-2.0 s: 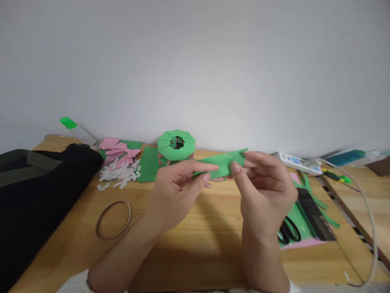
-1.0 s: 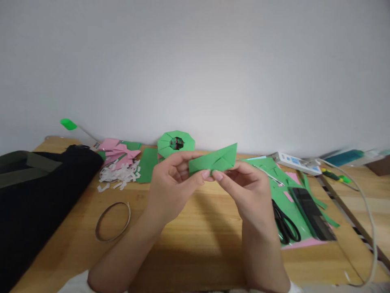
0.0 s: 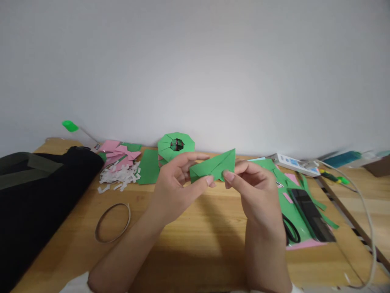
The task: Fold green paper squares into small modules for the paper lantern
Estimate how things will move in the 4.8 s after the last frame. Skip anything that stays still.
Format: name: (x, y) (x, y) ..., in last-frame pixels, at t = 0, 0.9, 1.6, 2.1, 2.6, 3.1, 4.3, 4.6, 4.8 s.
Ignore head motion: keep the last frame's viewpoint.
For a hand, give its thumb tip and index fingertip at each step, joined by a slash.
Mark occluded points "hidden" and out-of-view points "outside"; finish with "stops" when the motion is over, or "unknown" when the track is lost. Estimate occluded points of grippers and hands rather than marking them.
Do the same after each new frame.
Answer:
folded green paper piece: (214, 166) (222, 161) (231, 159) (233, 158) (236, 159) (237, 164) (306, 210) (299, 211) (296, 207)
left hand: (215, 176)/(210, 159) (214, 174)/(210, 167) (212, 173)/(212, 166) (208, 167)/(213, 166) (215, 181)/(214, 175) (210, 179)/(208, 175) (265, 207)/(268, 205) (262, 213)/(271, 213) (257, 212)/(266, 211)
right hand: (222, 172)/(228, 180) (231, 164)/(232, 174) (224, 169)/(230, 177) (226, 166)/(231, 178) (229, 167)/(234, 179) (232, 176)/(233, 182) (298, 225)/(299, 235) (282, 221)/(281, 224) (273, 219)/(275, 219)

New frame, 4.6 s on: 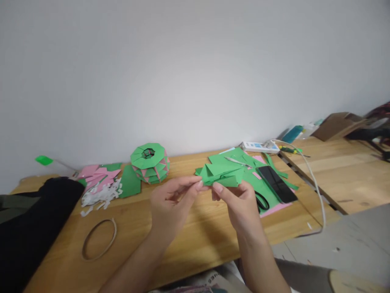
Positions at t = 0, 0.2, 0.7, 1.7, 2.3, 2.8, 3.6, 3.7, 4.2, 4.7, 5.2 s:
folded green paper piece: (222, 173) (220, 172) (208, 173) (203, 171) (189, 151) stops
left hand: (201, 183)/(202, 180) (199, 183)/(202, 180) (195, 185)/(191, 172) (188, 180)/(187, 175) (179, 168)/(172, 160) (169, 158)/(172, 156) (178, 163)/(179, 155) (177, 163)/(178, 156) (174, 158)/(181, 165) (177, 165)/(176, 166) (177, 165)/(177, 163)
right hand: (212, 183)/(215, 187) (207, 184)/(211, 184) (199, 181)/(205, 186) (193, 181)/(196, 182) (180, 166)/(184, 170) (180, 157)/(186, 166) (180, 158)/(184, 166) (180, 158)/(183, 166) (179, 158)/(181, 162) (180, 159)/(184, 165) (178, 160)/(179, 163)

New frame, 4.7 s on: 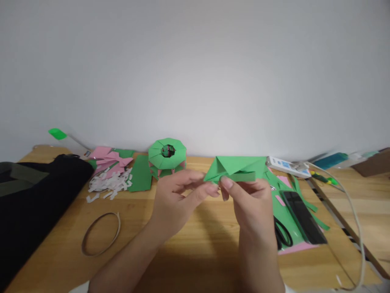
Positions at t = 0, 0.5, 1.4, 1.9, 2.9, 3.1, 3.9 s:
folded green paper piece: (235, 168) (233, 170) (233, 174) (233, 171) (218, 168) (219, 170) (209, 173)
left hand: (213, 184)/(214, 187) (213, 185)/(218, 186) (208, 180)/(214, 190) (208, 180)/(209, 192) (202, 176)/(200, 189) (204, 176)/(204, 190) unknown
right hand: (220, 179)/(223, 188) (218, 180)/(221, 186) (210, 187)/(215, 187) (214, 180)/(221, 187) (223, 183)/(229, 173) (222, 182)/(224, 178) (218, 184)/(219, 169)

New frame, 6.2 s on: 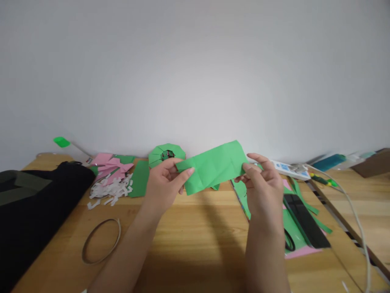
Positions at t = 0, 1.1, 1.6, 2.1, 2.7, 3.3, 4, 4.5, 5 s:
folded green paper piece: (213, 166) (214, 173) (214, 174) (213, 177) (214, 174) (221, 171) (217, 180) (216, 191) (219, 195)
left hand: (195, 169)/(188, 169) (196, 176)/(205, 171) (193, 179)/(207, 170) (196, 179)/(208, 172) (202, 171)/(212, 167) (210, 178)/(211, 174) (202, 174)/(204, 179) (210, 179)/(214, 181) (209, 179)/(216, 183)
right hand: (243, 163)/(248, 156) (222, 176)/(217, 168) (218, 183)/(212, 182) (214, 184)/(207, 179) (217, 179)/(209, 176) (214, 185)/(212, 191) (230, 175)/(232, 169) (220, 180)/(219, 177) (222, 181)/(221, 177)

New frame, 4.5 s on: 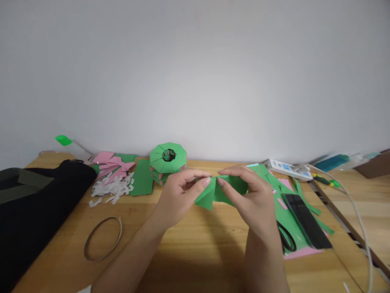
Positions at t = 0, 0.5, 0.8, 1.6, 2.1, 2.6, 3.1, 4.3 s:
folded green paper piece: (216, 190) (219, 195) (220, 199) (237, 210) (232, 208) (231, 205) (230, 215) (221, 215)
left hand: (210, 178)/(214, 180) (209, 179)/(216, 182) (209, 182)/(219, 184) (225, 190)/(232, 194) (218, 187)/(224, 192) (217, 188)/(223, 193) (220, 194)/(222, 197) (220, 195)/(224, 203)
right hand: (220, 179)/(219, 176) (222, 181)/(221, 177) (221, 184)/(221, 182) (234, 195)/(233, 196) (230, 194)/(228, 195) (228, 190)/(227, 195) (227, 197)/(227, 203) (226, 204)/(220, 204)

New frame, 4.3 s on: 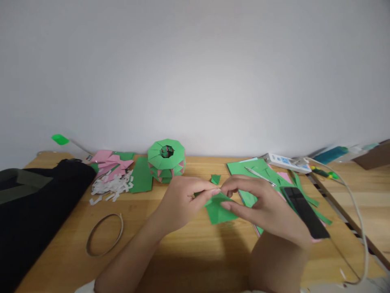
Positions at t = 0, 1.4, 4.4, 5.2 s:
folded green paper piece: (219, 208) (215, 176) (205, 211) (207, 223)
green and pink paper lantern: (166, 160) (166, 160) hidden (177, 173)
left hand: (217, 189)/(222, 197) (210, 177)/(208, 171) unknown
right hand: (224, 198)/(218, 198) (236, 169)/(240, 169) (208, 190)/(209, 182) (197, 191)/(196, 175)

